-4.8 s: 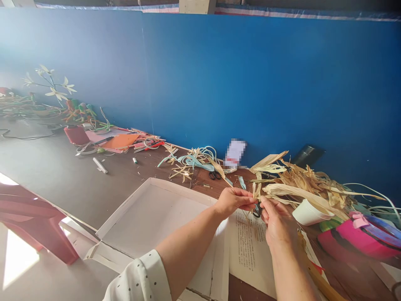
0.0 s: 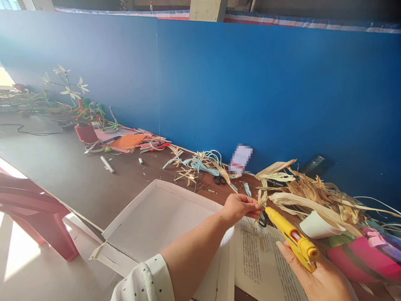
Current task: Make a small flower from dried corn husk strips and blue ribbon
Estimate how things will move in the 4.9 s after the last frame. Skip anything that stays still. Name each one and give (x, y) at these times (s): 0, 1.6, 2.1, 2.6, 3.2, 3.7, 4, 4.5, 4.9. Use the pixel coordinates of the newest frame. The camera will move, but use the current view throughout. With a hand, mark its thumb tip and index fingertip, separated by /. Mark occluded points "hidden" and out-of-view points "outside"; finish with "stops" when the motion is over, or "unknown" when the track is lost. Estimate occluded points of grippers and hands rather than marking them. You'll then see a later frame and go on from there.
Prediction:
yellow hot glue gun: (293, 239) (295, 241) (308, 262) (319, 279) stops

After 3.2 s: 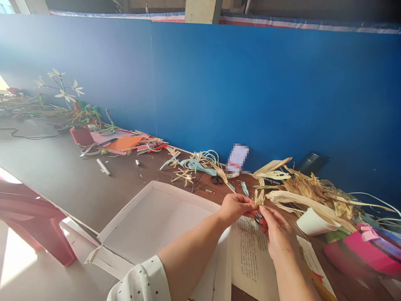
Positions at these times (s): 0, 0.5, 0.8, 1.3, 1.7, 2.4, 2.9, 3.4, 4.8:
left hand: (262, 205)/(256, 206) (264, 208)/(257, 208) (259, 209)/(258, 208) (255, 209)/(256, 208) (254, 208)/(256, 206) (255, 205)/(256, 203) (255, 205)/(256, 203) (259, 205)/(258, 205) (252, 202)/(256, 201)

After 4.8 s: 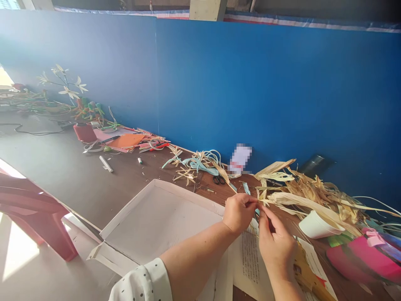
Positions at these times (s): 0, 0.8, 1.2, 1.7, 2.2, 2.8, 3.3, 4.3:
left hand: (254, 203)/(259, 202) (259, 205)/(256, 203) (263, 206)/(257, 205) (269, 208)/(263, 203) (263, 204)/(262, 198) (267, 213)/(262, 210) (268, 212)/(265, 209) (265, 207)/(262, 203)
right hand: (262, 214)/(263, 205) (256, 208)/(258, 206) (257, 209)/(258, 208) (263, 210)/(261, 210) (264, 212)/(260, 210) (260, 214)/(256, 210) (262, 213)/(259, 212) (269, 212)/(270, 206)

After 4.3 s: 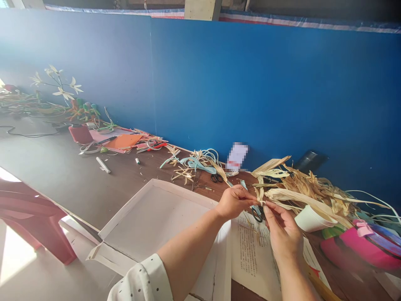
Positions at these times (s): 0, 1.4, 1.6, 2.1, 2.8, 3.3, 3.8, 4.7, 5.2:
small corn husk flower: (260, 198) (262, 201) (261, 201) (262, 202) (265, 208) (267, 212) (268, 212) (258, 200) (251, 191)
left hand: (261, 202)/(258, 199) (256, 207)/(259, 205) (257, 206)/(258, 203) (256, 205)/(260, 204) (261, 210)/(265, 210) (265, 213)/(267, 212) (266, 212)/(267, 212) (254, 200)/(256, 200) (248, 192)/(248, 192)
right hand: (265, 207)/(266, 203) (263, 212)/(261, 206) (261, 213)/(259, 206) (263, 216)/(269, 199) (271, 208)/(269, 208) (271, 207)/(269, 211) (270, 208)/(270, 212) (303, 209)/(297, 208) (270, 228)/(265, 232)

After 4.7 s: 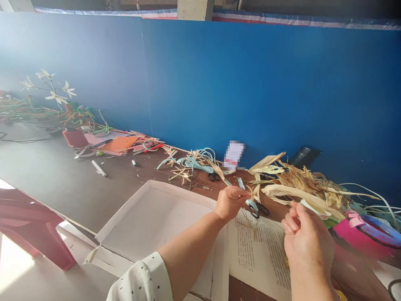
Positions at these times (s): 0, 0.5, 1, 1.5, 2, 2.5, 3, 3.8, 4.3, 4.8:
small corn husk flower: (254, 196) (246, 188) (248, 187) (242, 182) (243, 185) (243, 184) (247, 187) stops
small corn husk petal strip: hidden hidden hidden hidden (255, 237) (266, 205) (258, 190) (260, 193) (260, 193) (257, 198)
left hand: (250, 196)/(252, 196) (244, 189)/(244, 189) (245, 191)/(245, 190) (242, 187)/(242, 188) (242, 188)/(242, 188) (243, 188)/(243, 188) (250, 190)/(246, 191) stops
right hand: (296, 203)/(291, 202) (266, 223)/(261, 227) (253, 217)/(254, 222) (255, 217)/(255, 220) (263, 240)/(262, 244) (265, 207)/(265, 211) (257, 194)/(258, 196) (263, 199)/(266, 198) (270, 199)/(266, 199) (260, 203)/(258, 200)

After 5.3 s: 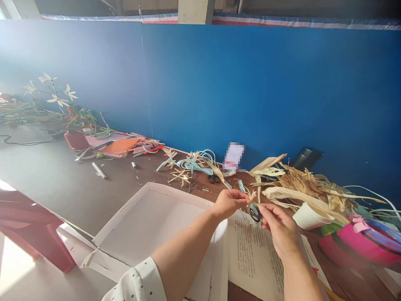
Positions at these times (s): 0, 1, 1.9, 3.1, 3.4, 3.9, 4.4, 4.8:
small corn husk flower: (252, 198) (255, 194) (247, 191) (251, 193) (254, 197) (252, 194) (254, 198) (255, 199)
small corn husk petal strip: (255, 204) (249, 221) (259, 199) (258, 198) (258, 207) (259, 205) (262, 204) (262, 203)
left hand: (255, 202)/(251, 202) (256, 198)/(253, 198) (250, 194)/(246, 195) (251, 198)/(249, 199) (253, 201)/(251, 201) (253, 198)/(248, 199) (256, 204)/(252, 204) (257, 205)/(253, 204)
right hand: (260, 206)/(258, 206) (249, 219)/(251, 222) (266, 203)/(267, 201) (267, 207)/(262, 203) (263, 207)/(256, 209) (262, 209)/(261, 209) (264, 206)/(263, 206) (262, 206)/(262, 205)

